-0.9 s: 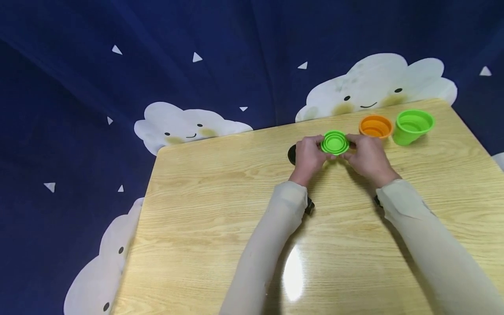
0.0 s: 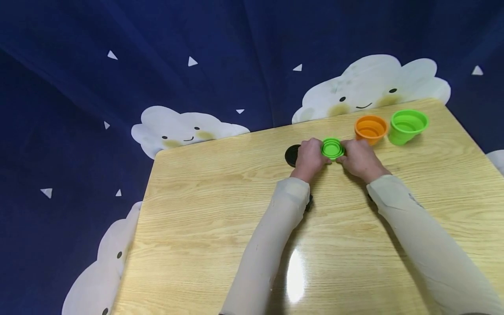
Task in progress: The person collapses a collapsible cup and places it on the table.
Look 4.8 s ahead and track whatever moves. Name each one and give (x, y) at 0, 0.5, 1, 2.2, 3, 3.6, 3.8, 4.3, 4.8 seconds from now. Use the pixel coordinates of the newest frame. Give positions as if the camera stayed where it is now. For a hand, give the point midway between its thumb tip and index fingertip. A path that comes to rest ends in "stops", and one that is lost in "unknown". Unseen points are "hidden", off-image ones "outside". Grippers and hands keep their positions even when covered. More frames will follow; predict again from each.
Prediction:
orange collapsible cup: (370, 129) (370, 129) (370, 129) (371, 127) (333, 134) (304, 142) (302, 143) (302, 146) (304, 151)
left hand: (330, 157) (330, 148) (352, 135) (364, 125) (325, 134) (299, 143) (298, 148) stops
right hand: (340, 156) (343, 150) (377, 139) (383, 128) (345, 134) (316, 148) stops

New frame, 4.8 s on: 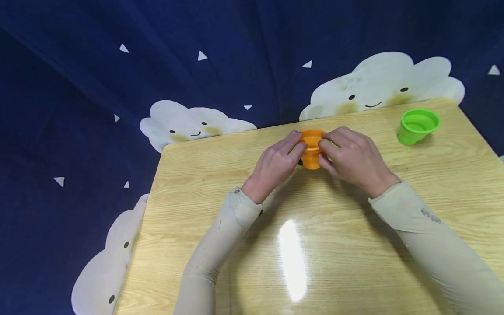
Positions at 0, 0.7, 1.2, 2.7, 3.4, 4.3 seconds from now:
orange collapsible cup: (312, 149) (313, 156) (323, 147) (314, 139) (315, 142) (318, 142)
left hand: (305, 146) (308, 142) (312, 161) (311, 151) (307, 151) (307, 147)
right hand: (324, 148) (321, 141) (330, 141) (325, 147) (332, 135) (335, 140)

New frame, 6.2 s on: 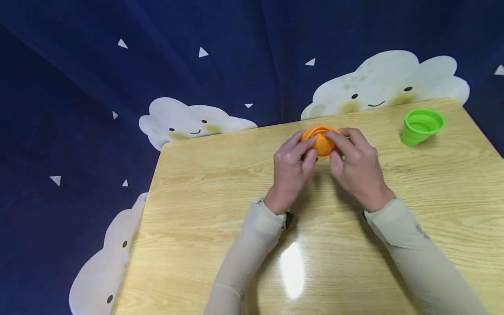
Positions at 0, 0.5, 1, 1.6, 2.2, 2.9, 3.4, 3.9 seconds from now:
orange collapsible cup: (321, 141) (326, 141) (334, 137) (343, 132) (353, 134) (361, 131) (370, 130) (379, 135)
left hand: (314, 140) (312, 136) (316, 135) (327, 137) (335, 137) (344, 134) (358, 134) (369, 138)
right hand: (335, 138) (342, 135) (346, 133) (350, 127) (358, 132) (362, 135) (375, 134) (385, 139)

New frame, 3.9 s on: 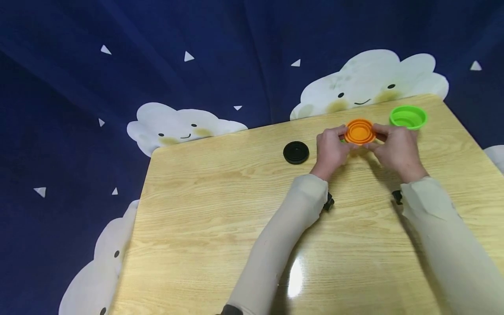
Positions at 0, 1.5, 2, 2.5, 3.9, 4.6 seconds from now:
orange collapsible cup: (360, 132) (373, 139) stops
green collapsible cup: (408, 119) (408, 119) (408, 119) (408, 119) (359, 124) (311, 142)
left hand: (355, 135) (364, 145) (384, 126) (392, 119) (351, 126) (302, 146)
right hand: (370, 136) (377, 141) (419, 126) (418, 123) (367, 125) (319, 140)

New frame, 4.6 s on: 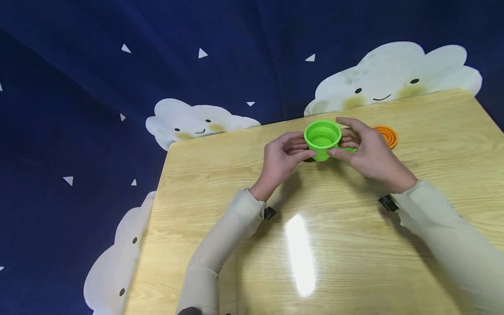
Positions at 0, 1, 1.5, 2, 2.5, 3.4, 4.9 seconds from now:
green collapsible cup: (322, 139) (317, 144) (315, 157) (319, 155) (325, 148) (311, 136) (320, 142)
left hand: (314, 143) (306, 146) (307, 146) (310, 144) (318, 166) (308, 148) (308, 145)
right hand: (332, 138) (327, 150) (330, 147) (327, 139) (330, 135) (328, 147) (337, 138)

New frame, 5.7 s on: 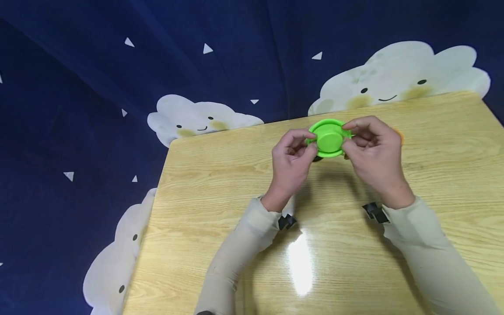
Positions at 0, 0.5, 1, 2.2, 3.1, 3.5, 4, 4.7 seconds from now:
green collapsible cup: (329, 138) (327, 137) (327, 136) (332, 133) (335, 131) (338, 130) (345, 127) (323, 132)
left hand: (315, 141) (320, 137) (320, 137) (312, 130) (323, 134) (325, 131) (334, 130) (316, 137)
right hand: (349, 135) (344, 135) (343, 134) (346, 129) (349, 128) (353, 125) (357, 131) (334, 136)

